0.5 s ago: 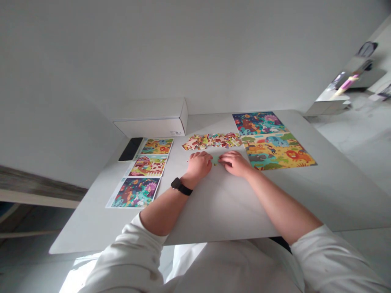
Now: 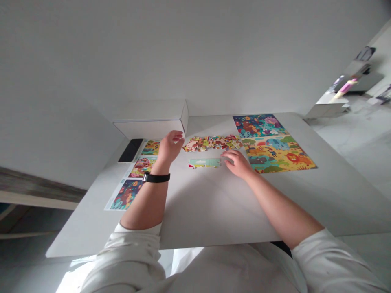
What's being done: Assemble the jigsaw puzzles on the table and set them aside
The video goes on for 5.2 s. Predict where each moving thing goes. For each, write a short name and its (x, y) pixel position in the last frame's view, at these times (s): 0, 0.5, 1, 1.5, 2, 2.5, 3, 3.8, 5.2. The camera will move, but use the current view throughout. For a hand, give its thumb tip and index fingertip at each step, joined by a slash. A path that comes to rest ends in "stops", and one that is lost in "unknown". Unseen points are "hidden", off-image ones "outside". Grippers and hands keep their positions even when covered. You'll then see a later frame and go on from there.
pale green puzzle piece with white and red: hidden hidden hidden (217, 151) (216, 151) (222, 140) (234, 145) (225, 157) (228, 162)
left hand: (182, 140)/(183, 135) (192, 150)/(195, 145) (197, 153)/(200, 147) (198, 154)/(201, 146) (201, 159)/(203, 152) (205, 156)/(207, 151) (210, 163)/(212, 160) (208, 170)/(210, 162) (198, 165)/(197, 163)
right hand: (226, 160)/(219, 157) (228, 145)/(221, 144) (226, 148)/(218, 141) (226, 148)/(219, 150) (219, 153)/(217, 149) (224, 140)/(227, 139) (234, 144)/(237, 142) (227, 162)/(225, 156) (234, 162)/(222, 162)

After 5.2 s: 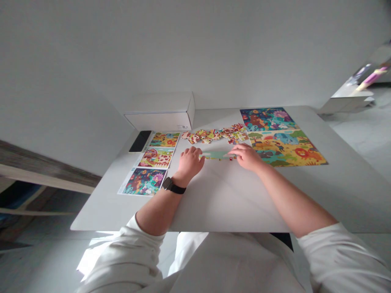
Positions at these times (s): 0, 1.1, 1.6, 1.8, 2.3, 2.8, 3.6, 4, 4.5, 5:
left hand: (203, 157)/(202, 155) (209, 161)/(211, 157) (209, 160)/(211, 157) (209, 160)/(211, 158) (209, 160)/(211, 157) (213, 147)/(215, 138) (206, 148)/(209, 142) (204, 146)/(207, 145) (195, 143)/(196, 137) (194, 147)/(198, 136)
right hand: (238, 156)/(226, 155) (240, 156)/(232, 158) (234, 158)/(230, 158) (232, 158)/(230, 157) (232, 157)/(230, 157) (233, 155)/(229, 154) (215, 144)/(210, 141) (225, 143)/(222, 145) (223, 142)/(219, 140) (210, 145)/(208, 145)

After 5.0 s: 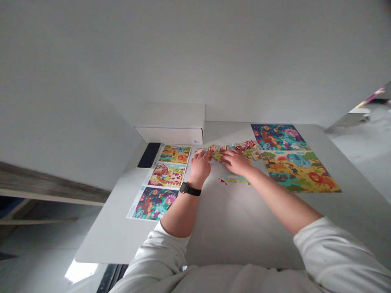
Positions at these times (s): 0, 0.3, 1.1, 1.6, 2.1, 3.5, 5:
small pale green puzzle piece: hidden hidden hidden hidden (216, 149) (220, 149) (205, 174)
left hand: (206, 164)/(211, 152) (201, 161)/(206, 145) (204, 161)/(207, 160) (205, 162)/(208, 155) (207, 162)/(211, 160) (218, 157)/(218, 149) (208, 184)/(208, 178)
right hand: (223, 162)/(220, 161) (228, 159)/(223, 155) (222, 161)/(218, 156) (218, 161)/(213, 158) (220, 152)/(219, 149) (218, 154)/(218, 149) (273, 176)/(268, 173)

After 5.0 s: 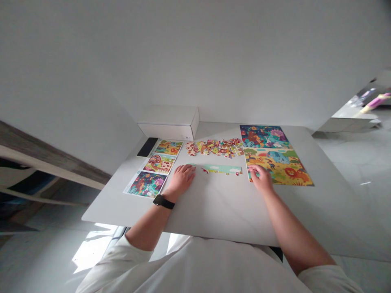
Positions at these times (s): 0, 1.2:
right hand: (252, 170)/(248, 168) (240, 160)/(237, 157)

